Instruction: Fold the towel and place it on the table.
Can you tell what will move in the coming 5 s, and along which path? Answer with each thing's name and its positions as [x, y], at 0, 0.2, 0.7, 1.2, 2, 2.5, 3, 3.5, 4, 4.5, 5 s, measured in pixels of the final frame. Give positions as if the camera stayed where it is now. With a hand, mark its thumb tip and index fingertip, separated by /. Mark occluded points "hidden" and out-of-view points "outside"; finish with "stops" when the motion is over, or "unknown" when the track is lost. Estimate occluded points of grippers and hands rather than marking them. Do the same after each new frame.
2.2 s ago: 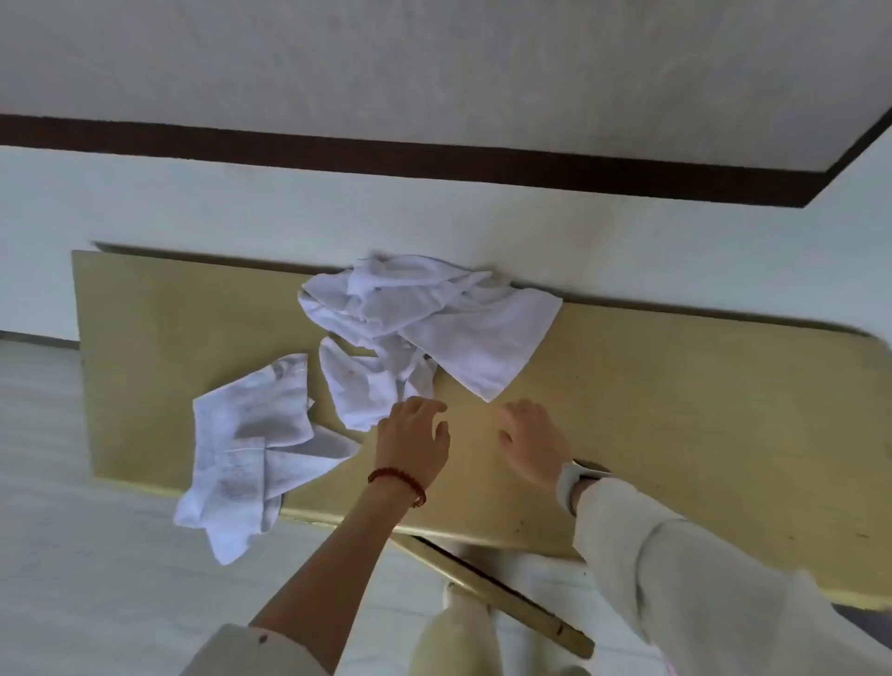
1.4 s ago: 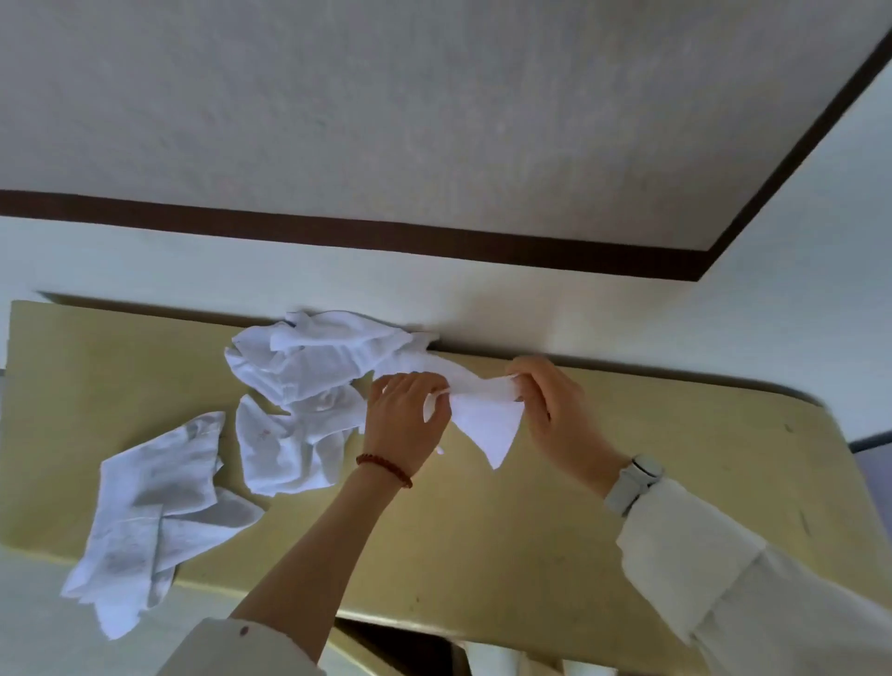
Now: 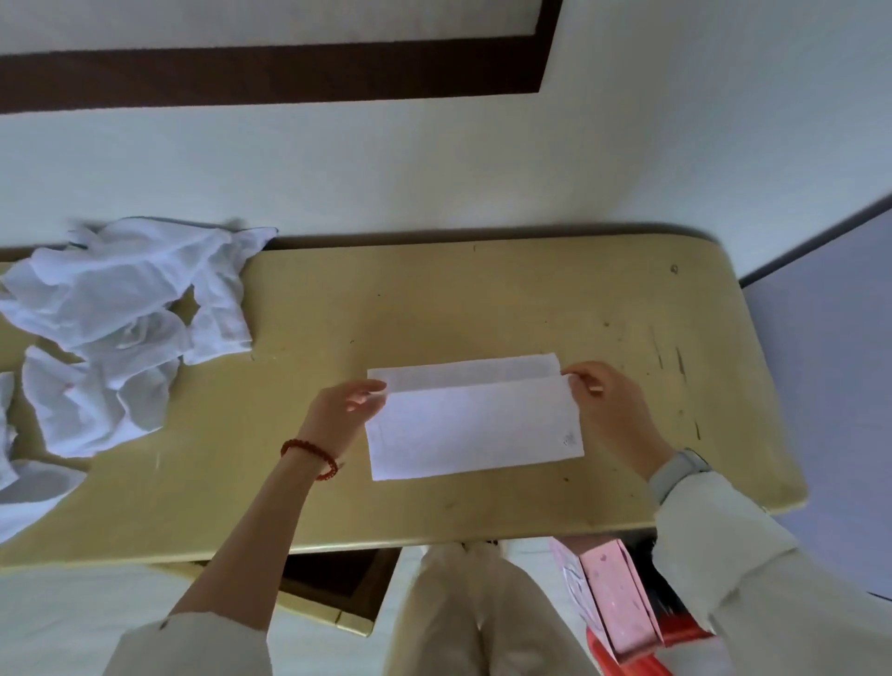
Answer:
small white towel: [474, 420] [469, 407] [464, 406] [466, 406] [475, 403] [424, 415] [420, 408] [416, 411] [414, 392] [404, 358] [413, 381]
left hand: [379, 398]/[385, 389] [370, 368]/[374, 365] [371, 368]/[375, 366] [372, 360]/[371, 365] [431, 397]/[419, 370] [423, 365]/[424, 330] [340, 356]/[344, 349] [336, 353]/[346, 336] [360, 337]/[351, 321] [354, 306]/[349, 300] [393, 421]/[394, 416]
right hand: [575, 374]/[562, 370] [559, 352]/[548, 344] [549, 356]/[541, 355] [552, 357]/[547, 355] [523, 406]/[526, 372] [470, 457]/[466, 440] [409, 306]/[406, 296] [409, 303]/[402, 300] [416, 286]/[406, 292] [433, 276]/[422, 277] [474, 394]/[465, 395]

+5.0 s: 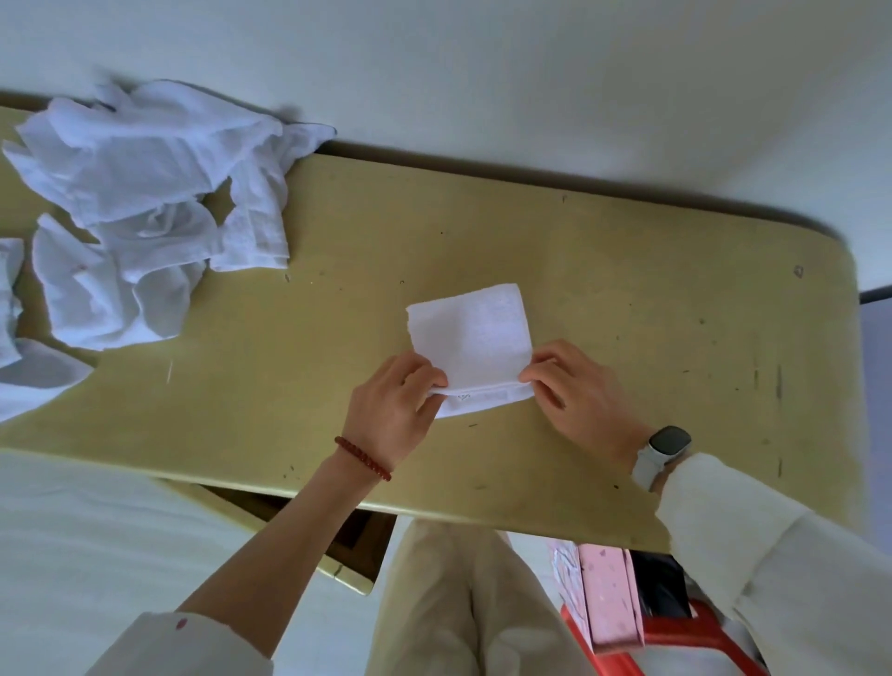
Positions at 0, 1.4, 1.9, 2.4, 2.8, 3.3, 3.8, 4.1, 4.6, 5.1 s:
small white towel: [471, 346] [480, 342] [483, 347] [467, 355] [469, 363] [499, 362] [500, 359] [492, 357] [363, 399] outside
left hand: [437, 386]/[439, 382] [478, 374]/[482, 359] [456, 363]/[473, 348] [450, 358]/[437, 314] [424, 386]/[427, 378] [469, 391]/[476, 364] [471, 390]/[478, 362] [464, 390]/[475, 369] [299, 366]/[327, 375] outside
right hand: [535, 375]/[525, 374] [510, 292]/[500, 279] [524, 312]/[512, 289] [478, 353]/[475, 317] [519, 397]/[503, 377] [567, 345]/[565, 337] [536, 373]/[528, 381] [525, 351]/[537, 355] [383, 351]/[392, 353] outside

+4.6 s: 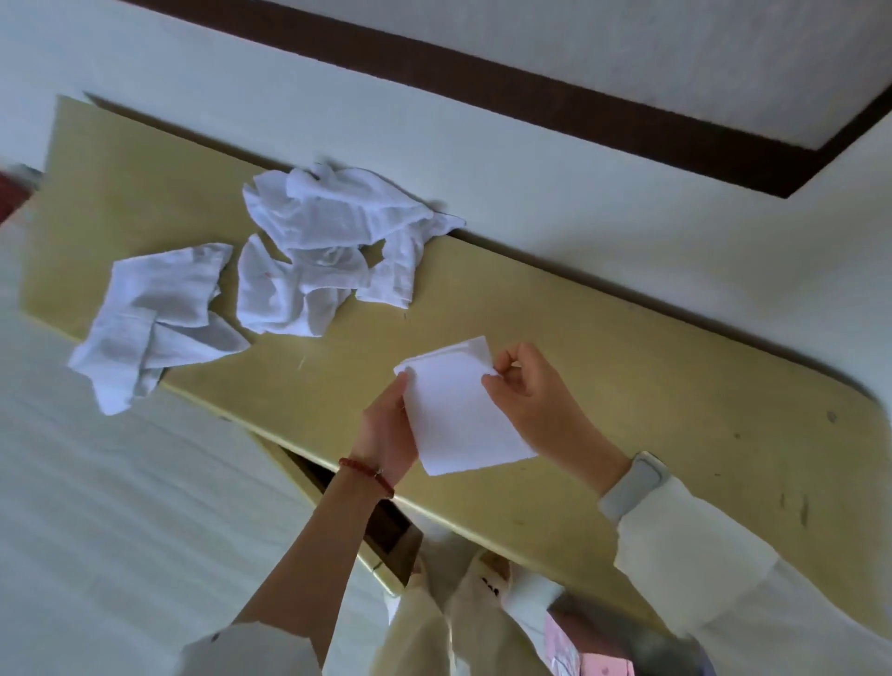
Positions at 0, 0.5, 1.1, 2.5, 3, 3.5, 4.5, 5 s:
small white towel: [460, 407] outside hidden hidden hidden outside hidden hidden
left hand: [412, 376]/[438, 384] outside unknown
right hand: [485, 376]/[497, 375] [31, 543]/[25, 549] outside unknown

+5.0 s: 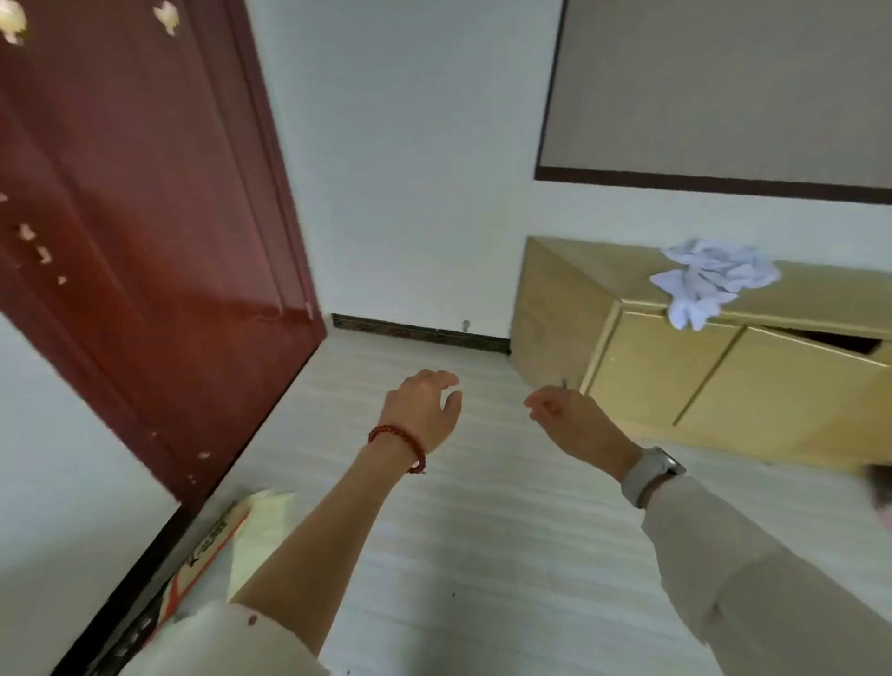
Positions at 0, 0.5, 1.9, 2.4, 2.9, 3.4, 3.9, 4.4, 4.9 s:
small white towel with red logo: hidden hidden [783, 254] [850, 229] outside outside outside [882, 310] [880, 311]
left hand: [457, 388]/[457, 375] [764, 281]/[761, 281] [778, 241]/[770, 247] [855, 222]/[850, 221] [887, 208]/[879, 207] [888, 290]/[885, 294] [844, 286]/[843, 284] [830, 291]/[826, 293] [824, 286]/[817, 294]
right hand: [535, 405]/[522, 405] [827, 320]/[808, 320] [794, 252]/[777, 241] [854, 222]/[862, 218] outside outside outside outside outside

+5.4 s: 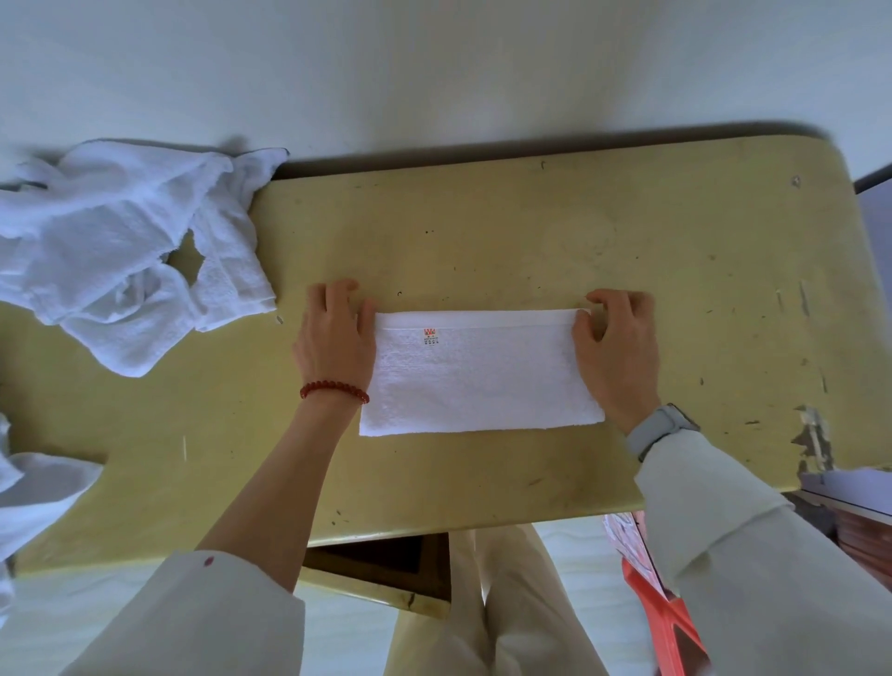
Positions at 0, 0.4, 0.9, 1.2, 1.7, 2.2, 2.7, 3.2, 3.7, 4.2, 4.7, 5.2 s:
small white towel with red logo: [478, 372] [475, 370] [435, 369] [440, 369] [439, 365] [440, 368] [438, 363] [421, 318] [428, 326] [432, 332] [425, 332] [445, 344]
left hand: [358, 298]/[350, 289] [452, 383]/[439, 345] [407, 314]/[412, 271] [418, 326]/[430, 303] [376, 321]/[362, 274] [379, 321]/[366, 293] [372, 290]/[369, 256] [366, 269]/[362, 269] [396, 378]/[402, 379] [402, 386]/[404, 386] [411, 344]/[389, 296] [434, 412]/[438, 399]
right hand: [588, 312]/[590, 297] [510, 371]/[503, 333] [510, 421]/[508, 400] [495, 395]/[486, 385] [440, 232]/[436, 221] [434, 244]/[430, 239] [432, 243]/[416, 237] [474, 249]/[459, 240] [501, 351]/[485, 351] [513, 365]/[484, 343] [434, 337]/[435, 298] [502, 341]/[482, 323]

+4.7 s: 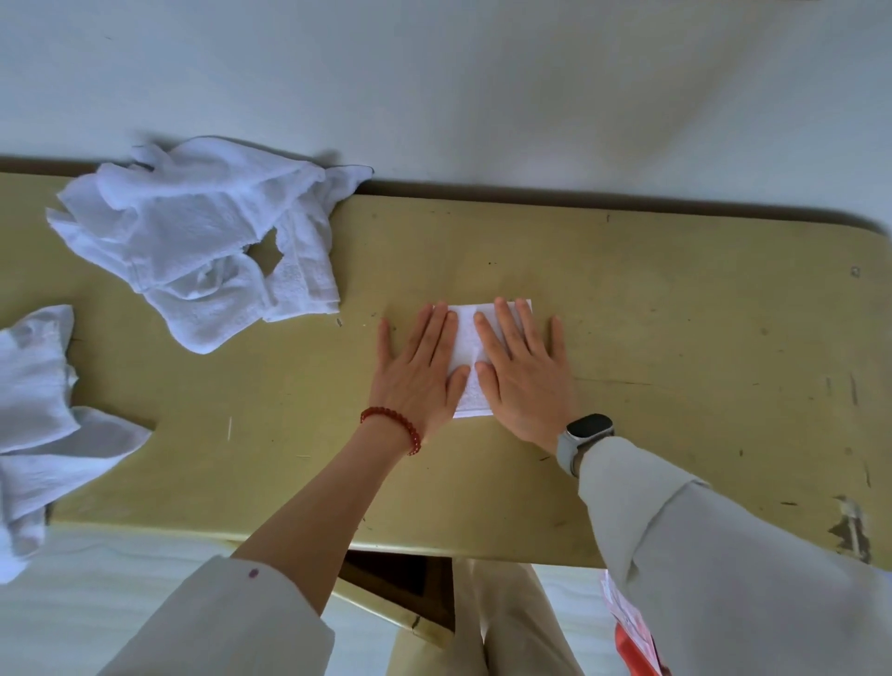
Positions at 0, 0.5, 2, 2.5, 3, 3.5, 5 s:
small white towel with red logo: [472, 357] [491, 372] [513, 355] [200, 565] hidden hidden hidden
left hand: [460, 366]/[444, 317] [474, 435]/[477, 423] [480, 400]/[491, 369] [65, 581]/[168, 523] unknown
right hand: [481, 363]/[486, 326] [546, 379]/[528, 358] [547, 343]/[554, 346] [225, 507]/[213, 532] unknown

